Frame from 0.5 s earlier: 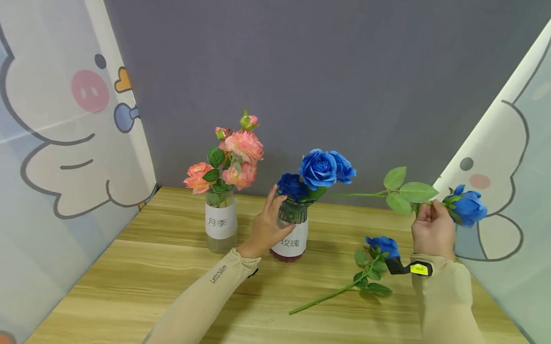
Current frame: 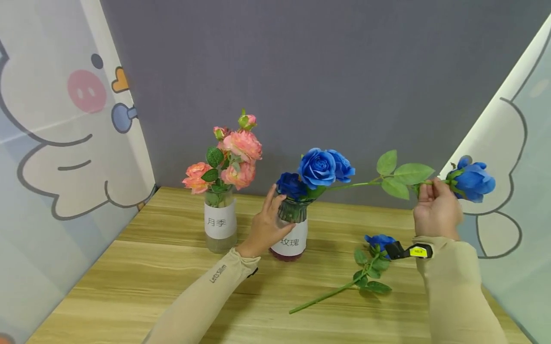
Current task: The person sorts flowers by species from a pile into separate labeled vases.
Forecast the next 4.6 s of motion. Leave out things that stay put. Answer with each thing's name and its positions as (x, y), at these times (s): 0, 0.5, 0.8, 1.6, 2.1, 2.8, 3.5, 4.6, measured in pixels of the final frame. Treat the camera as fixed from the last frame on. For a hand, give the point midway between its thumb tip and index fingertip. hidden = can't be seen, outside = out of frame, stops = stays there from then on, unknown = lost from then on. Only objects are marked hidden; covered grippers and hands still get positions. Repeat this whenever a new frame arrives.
blue rose with leafy stem: (406, 179) (395, 164) (387, 153) (374, 147) (370, 142) (351, 160) (342, 166) (341, 173)

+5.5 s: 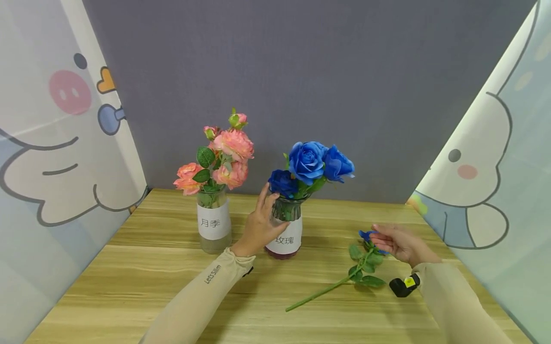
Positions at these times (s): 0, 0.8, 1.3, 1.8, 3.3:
right hand: (375, 230) (372, 260) unknown

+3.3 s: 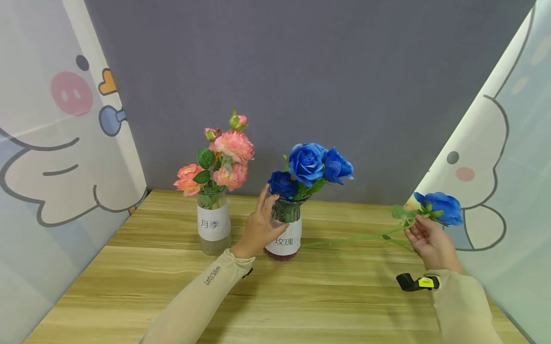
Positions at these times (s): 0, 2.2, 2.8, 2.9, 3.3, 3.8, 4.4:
blue rose with leafy stem: hidden (411, 152) (384, 143) (382, 144) (363, 136) (353, 131) (332, 140)

